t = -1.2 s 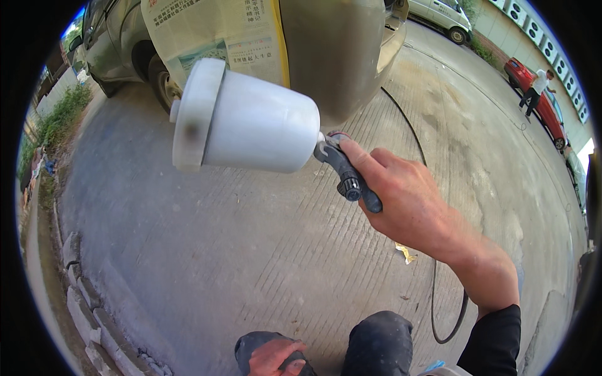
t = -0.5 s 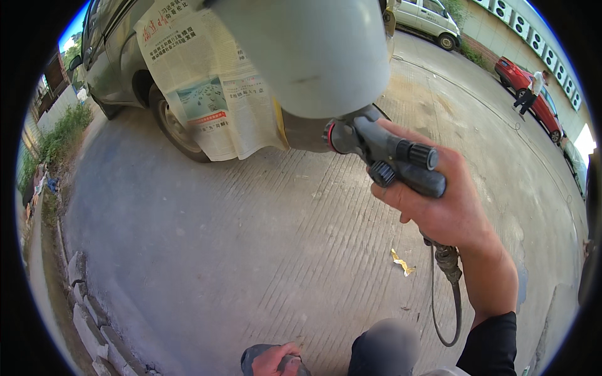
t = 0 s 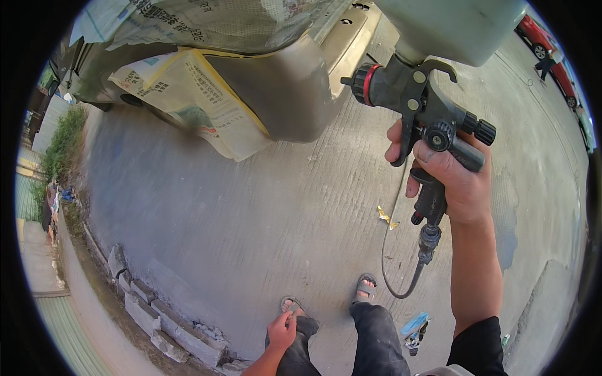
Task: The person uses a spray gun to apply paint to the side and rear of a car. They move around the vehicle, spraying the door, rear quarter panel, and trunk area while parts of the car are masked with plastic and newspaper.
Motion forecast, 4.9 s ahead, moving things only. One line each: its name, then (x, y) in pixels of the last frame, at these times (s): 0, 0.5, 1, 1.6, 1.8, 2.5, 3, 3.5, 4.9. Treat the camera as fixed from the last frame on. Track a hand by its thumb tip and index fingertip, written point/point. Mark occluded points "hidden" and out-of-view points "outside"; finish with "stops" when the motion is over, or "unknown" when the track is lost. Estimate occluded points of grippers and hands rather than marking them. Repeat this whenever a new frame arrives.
paint spray gun with white cup and air hose: (416, 85) (439, 55) (392, 94) (401, 67) (405, 82) (376, 150) (366, 154) (370, 130) (423, 64)
left hand: (294, 318)/(291, 313) (294, 357)/(288, 349) (259, 352)/(256, 346) (240, 329)/(238, 323) (240, 327)/(237, 322) (248, 335)/(245, 330) (229, 324)/(226, 321) (218, 322)/(214, 320) (264, 310)/(258, 308)
right hand: (427, 146)/(415, 122) (454, 96)/(430, 73) (392, 115)/(390, 119) (405, 86)/(402, 75) (411, 102)/(406, 92) (393, 176)/(382, 163) (370, 175)/(365, 165) (373, 154)/(367, 145) (432, 81)/(424, 74)

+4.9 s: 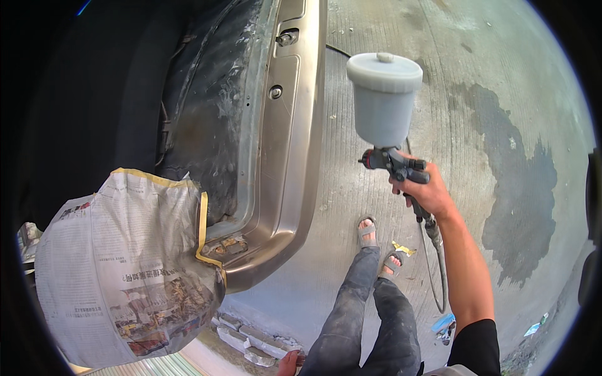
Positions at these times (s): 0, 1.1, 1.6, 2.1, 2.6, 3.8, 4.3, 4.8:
paint spray gun with white cup and air hose: (387, 141) outside (305, 14) outside outside (517, 317) outside hidden
left hand: (300, 351)/(299, 347) (320, 231)/(320, 233) (318, 221)/(318, 225) (313, 225)/(314, 232) (298, 213)/(301, 222) (503, 159)/(490, 155) (585, 195)/(579, 189) (561, 307)/(559, 300)
right hand: (396, 183)/(391, 155) outside (343, 26)/(329, 20) outside outside (509, 316)/(507, 318) outside unknown

